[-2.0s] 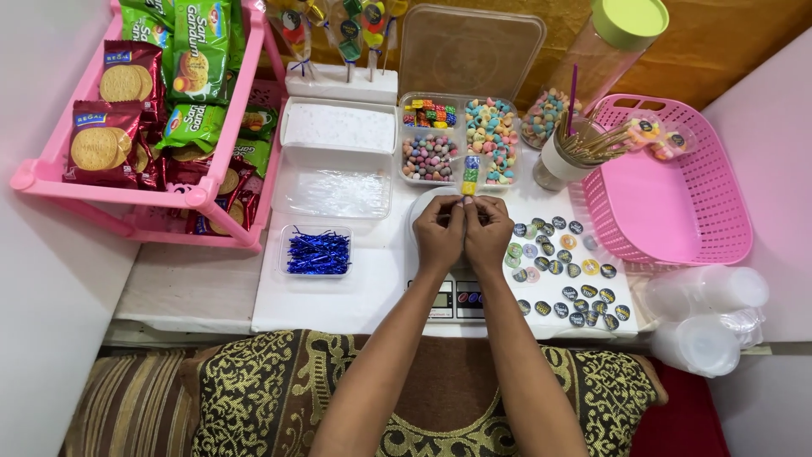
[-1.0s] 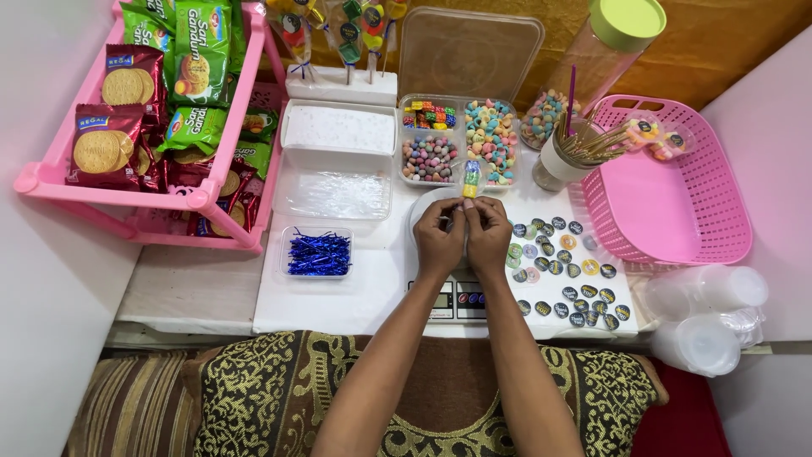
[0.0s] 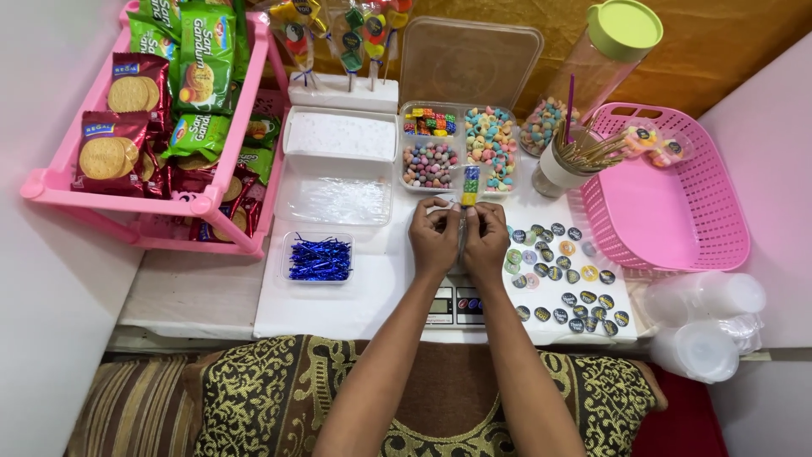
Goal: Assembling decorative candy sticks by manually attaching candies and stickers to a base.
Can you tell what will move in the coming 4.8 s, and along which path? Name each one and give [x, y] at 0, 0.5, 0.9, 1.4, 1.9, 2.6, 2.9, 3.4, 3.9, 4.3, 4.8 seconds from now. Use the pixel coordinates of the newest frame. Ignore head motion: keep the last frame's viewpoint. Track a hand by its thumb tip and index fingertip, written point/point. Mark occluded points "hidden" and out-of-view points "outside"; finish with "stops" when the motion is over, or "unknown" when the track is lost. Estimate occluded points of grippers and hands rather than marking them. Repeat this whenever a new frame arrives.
left hand: [457, 207]/[451, 206] [458, 206]/[459, 203] [459, 207]/[457, 200] [454, 207]/[457, 205] [450, 206]/[453, 206] [461, 210]/[458, 210] [462, 210]/[459, 210] [460, 208]/[458, 207] [459, 207]/[458, 208] [463, 210]/[464, 210] [466, 213]/[467, 211]
right hand: [473, 208]/[465, 209] [475, 209]/[468, 210] [469, 207]/[463, 208] [463, 206]/[464, 201] [460, 211]/[461, 207] [470, 211]/[470, 206] [469, 211]/[472, 205] [479, 216]/[489, 193] [484, 215]/[497, 196] [472, 212]/[471, 209] [475, 214]/[475, 212]

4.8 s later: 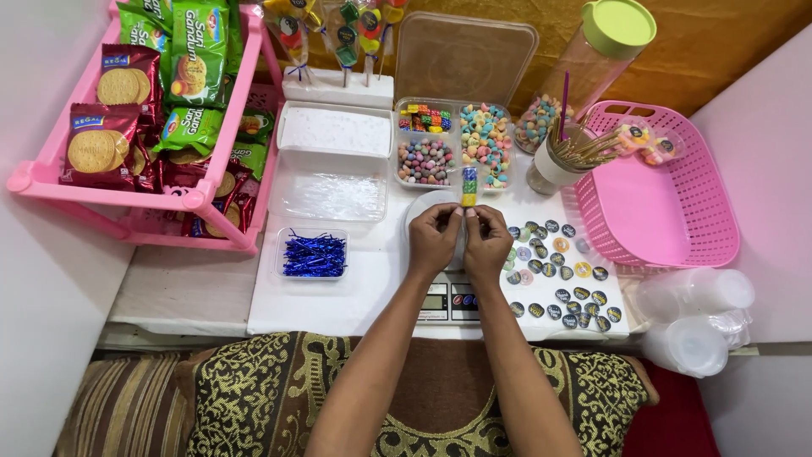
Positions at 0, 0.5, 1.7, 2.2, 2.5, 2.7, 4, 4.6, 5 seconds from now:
colorful cube candy stick in clear wrapper: [469, 188] [474, 189] [431, 178] [434, 181] stops
left hand: [461, 209]/[462, 207] [473, 209]/[466, 205] [433, 192]/[442, 196] [440, 196]/[445, 202] [445, 197]/[445, 199] [446, 197]/[445, 198] [458, 194]/[454, 202] [450, 194]/[447, 205] [452, 195]/[449, 206]
right hand: [470, 210]/[470, 208] [476, 211]/[471, 208] [450, 221]/[455, 224] [453, 218]/[458, 211] [456, 221]/[462, 222] [454, 219]/[464, 211] [464, 216]/[471, 212] [450, 222]/[466, 209] [452, 221]/[466, 210]

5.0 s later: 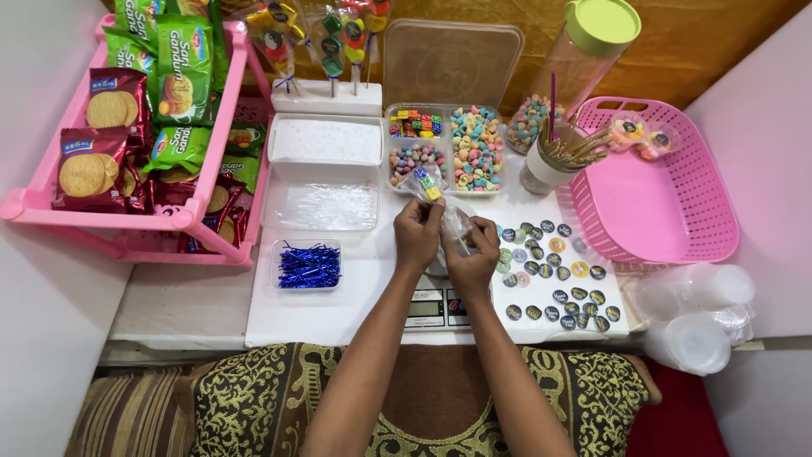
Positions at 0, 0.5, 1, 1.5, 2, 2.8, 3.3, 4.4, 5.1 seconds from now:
right hand: [444, 227]/[457, 216] [451, 239]/[457, 240] [477, 230]/[467, 233] [480, 230]/[473, 218] [514, 234]/[520, 229] [513, 237]/[511, 233] [512, 237]/[511, 233] [515, 240]/[498, 235] [515, 242]/[496, 230]

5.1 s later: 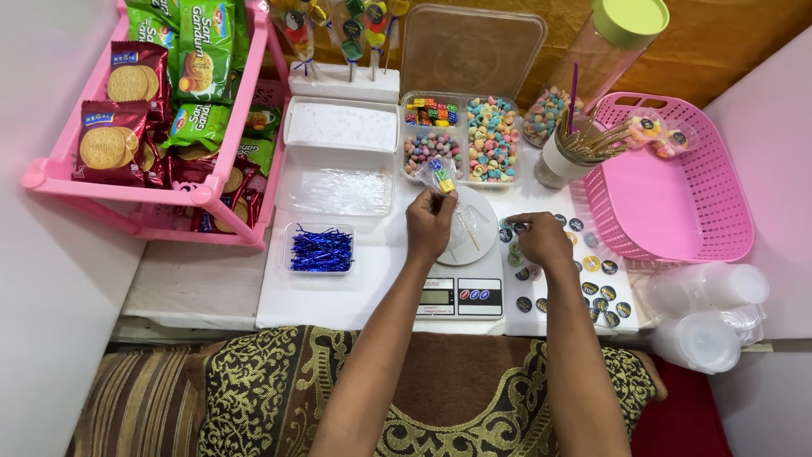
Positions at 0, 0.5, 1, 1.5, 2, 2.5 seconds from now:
colorful cube candy stick in clear wrapper: [444, 179] [443, 180] [444, 180] [445, 180] [457, 178] [469, 188]
round dark sticker: [519, 227] [519, 228] [517, 218] [515, 208] [512, 197] [472, 184]
left hand: [452, 195]/[451, 208] [453, 194]/[451, 207] [453, 195]/[451, 208] [453, 194]/[451, 207] [462, 197]/[460, 200] [470, 211]/[464, 193]
right hand: [527, 236]/[508, 223] [527, 235]/[516, 224] [521, 231]/[508, 227] [519, 231]/[505, 228] [516, 204]/[512, 188] [471, 184]/[475, 174]

